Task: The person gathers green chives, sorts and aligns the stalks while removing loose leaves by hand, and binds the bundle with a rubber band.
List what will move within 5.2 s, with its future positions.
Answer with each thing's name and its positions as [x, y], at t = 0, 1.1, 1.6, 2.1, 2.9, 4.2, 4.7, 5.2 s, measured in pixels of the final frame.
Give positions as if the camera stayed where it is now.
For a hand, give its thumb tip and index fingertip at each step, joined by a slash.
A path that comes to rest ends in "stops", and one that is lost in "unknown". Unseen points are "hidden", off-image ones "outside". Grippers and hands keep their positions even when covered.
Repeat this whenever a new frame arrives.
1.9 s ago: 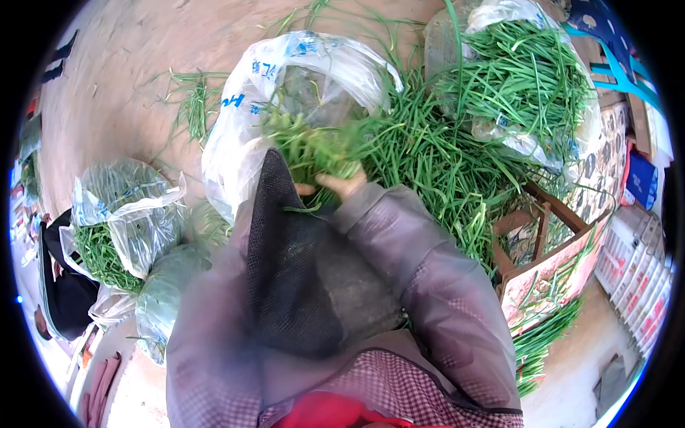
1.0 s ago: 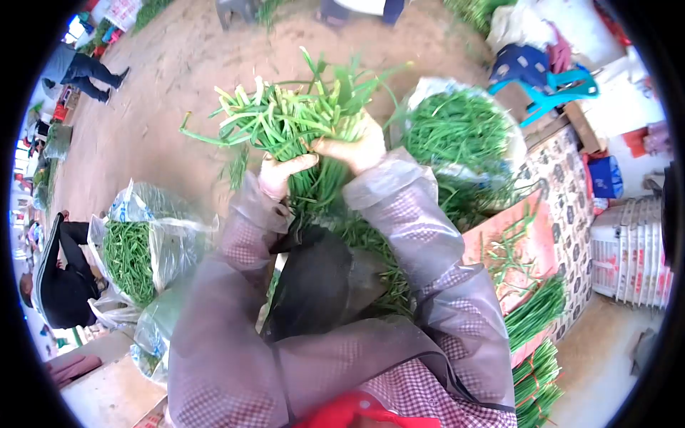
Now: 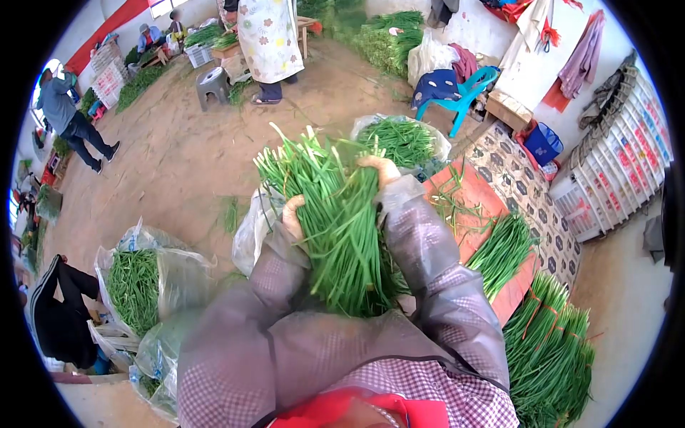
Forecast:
large bunch of green chives: [334, 214] [328, 231] [329, 230] [324, 230] [394, 174] [363, 225] [382, 233] [380, 236]
left hand: [304, 199]/[328, 191] [290, 192]/[314, 183] [288, 185]/[312, 180] [315, 169]/[348, 192] [320, 198]/[324, 208] [366, 212]/[361, 192] [379, 223]/[380, 200] [394, 242]/[401, 212]
right hand: [360, 161]/[353, 160] [433, 217]/[428, 196] [372, 199]/[349, 183] [325, 224]/[292, 216] [408, 155]/[397, 150] [362, 228]/[355, 204] [384, 248]/[366, 217] [371, 236]/[360, 213]

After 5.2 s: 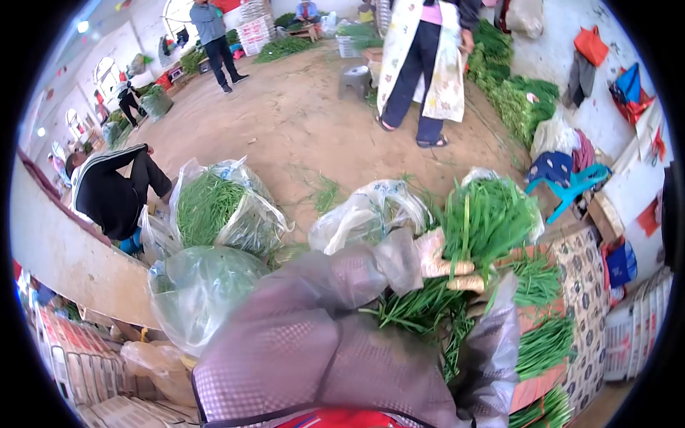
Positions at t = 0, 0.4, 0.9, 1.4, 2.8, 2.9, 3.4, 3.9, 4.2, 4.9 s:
large bunch of green chives: [455, 267] [447, 261] [443, 262] [397, 239] [388, 239] [383, 238] [384, 244] [386, 244] [384, 237] [387, 237]
left hand: [467, 272]/[484, 249] [466, 278]/[476, 262] [458, 263]/[468, 256] [386, 174]/[385, 172] [363, 179]/[364, 178] [358, 178]/[360, 177] [363, 183]/[364, 183] [351, 186]/[352, 185] [341, 184]/[342, 185] [357, 186]/[358, 185]
right hand: [447, 266]/[446, 244] [442, 267]/[443, 246] [430, 270]/[428, 246] [429, 297]/[449, 272] [421, 257]/[435, 241] [423, 250]/[427, 237] [462, 272]/[452, 279] [438, 287]/[459, 270] [453, 282]/[449, 277] [432, 258]/[423, 258]

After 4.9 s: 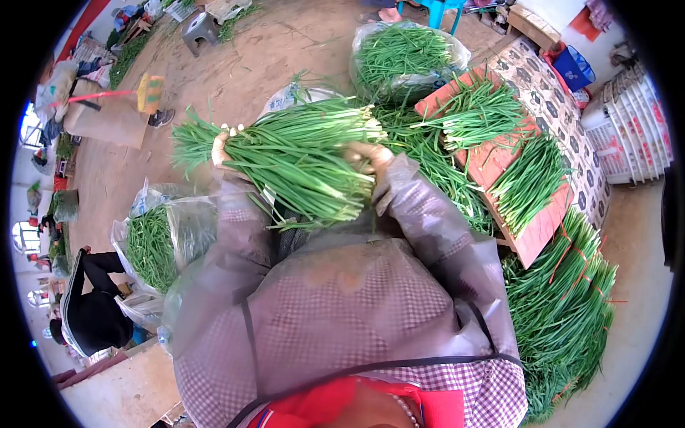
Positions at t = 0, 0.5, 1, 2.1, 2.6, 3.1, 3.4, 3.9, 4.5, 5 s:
large bunch of green chives: [291, 155] [297, 150] [292, 145] [294, 145] [292, 147] [288, 146] [294, 147] [298, 143] [292, 160] [288, 162]
left hand: [224, 132]/[225, 129] [229, 132]/[234, 132] [228, 134]/[234, 134] [234, 139]/[241, 137] [231, 142]/[237, 137] [234, 137]/[238, 136] [231, 147]/[239, 142] [233, 149]/[241, 143] [213, 154]/[217, 150] [215, 154]/[216, 150]
right hand: [350, 146]/[343, 152] [421, 173]/[409, 169] [438, 148]/[429, 147] [332, 179]/[335, 165] [437, 171]/[429, 170] [324, 153]/[324, 143] [413, 163]/[411, 161] [341, 179]/[338, 168] [389, 173]/[379, 182] [354, 185]/[346, 191]

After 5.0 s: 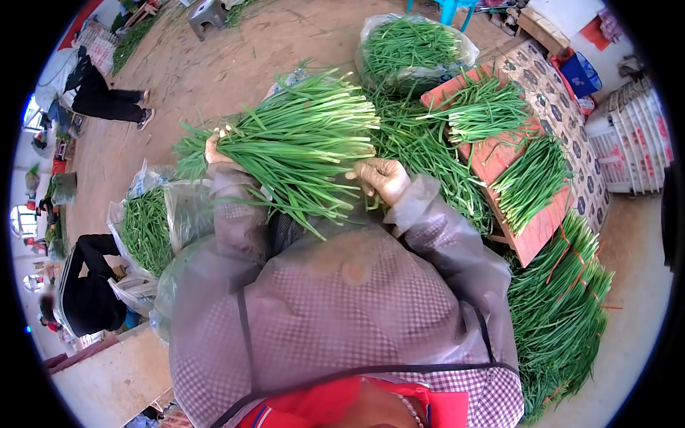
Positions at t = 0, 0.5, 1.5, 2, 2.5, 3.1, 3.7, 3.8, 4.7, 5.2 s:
large bunch of green chives: [291, 144] [292, 146] [287, 139] [256, 145] [247, 156] [261, 152] [277, 159] [283, 159] [288, 158] [291, 159]
left hand: [217, 134]/[218, 130] [219, 137]/[221, 132] [225, 131]/[228, 131] [204, 127]/[205, 125] [201, 120]/[201, 117] [222, 107]/[225, 102] [211, 125]/[215, 120] [214, 124]/[217, 119] stops
right hand: [358, 169]/[349, 175] [433, 176]/[431, 168] [386, 162]/[390, 176] [430, 217]/[446, 190] [395, 174]/[401, 179] [352, 197]/[330, 172] [425, 171]/[427, 175] [436, 175]/[434, 174] [371, 139]/[368, 136] [439, 163]/[443, 160]

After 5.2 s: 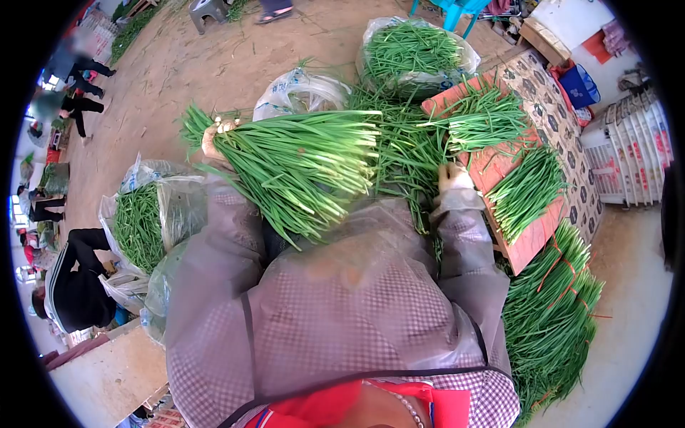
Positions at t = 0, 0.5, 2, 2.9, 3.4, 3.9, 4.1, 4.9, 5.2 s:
large bunch of green chives: [289, 160] [291, 153] [273, 148] [286, 146] [280, 148] stops
left hand: [214, 126]/[219, 121] [219, 133]/[226, 129] [218, 108]/[220, 106] [218, 124]/[223, 122] [216, 120]/[224, 115] [224, 121]/[234, 117] [220, 125]/[229, 120] [221, 126]/[231, 122] [219, 128]/[234, 123]
right hand: [438, 171]/[441, 168] [381, 160]/[375, 162] [327, 112]/[324, 111] [413, 168]/[407, 159] [365, 139]/[359, 141] [316, 183]/[307, 157] [328, 190]/[323, 193] [407, 163]/[406, 157] [398, 194]/[401, 150]

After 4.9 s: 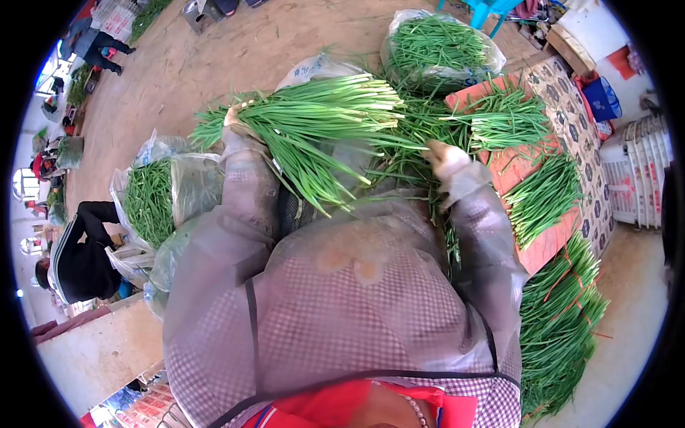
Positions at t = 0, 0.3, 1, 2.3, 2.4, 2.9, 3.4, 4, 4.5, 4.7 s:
large bunch of green chives: [302, 126] [298, 126] [305, 117] [311, 121] [313, 121] [296, 129] [297, 131] [295, 141] stops
left hand: [241, 104]/[251, 101] [239, 106]/[254, 101] [237, 102]/[243, 99] [243, 104]/[250, 102] [241, 104]/[244, 105] [221, 108]/[223, 103] [216, 122]/[218, 111] [212, 120]/[212, 114] stops
right hand: [428, 155]/[427, 149] [417, 186]/[423, 141] [398, 144]/[392, 143] [415, 142]/[440, 107] [392, 134]/[407, 108] [384, 154]/[380, 157] [390, 145]/[390, 147] [396, 149]/[396, 137] [376, 138]/[370, 131] [364, 135]/[360, 127]

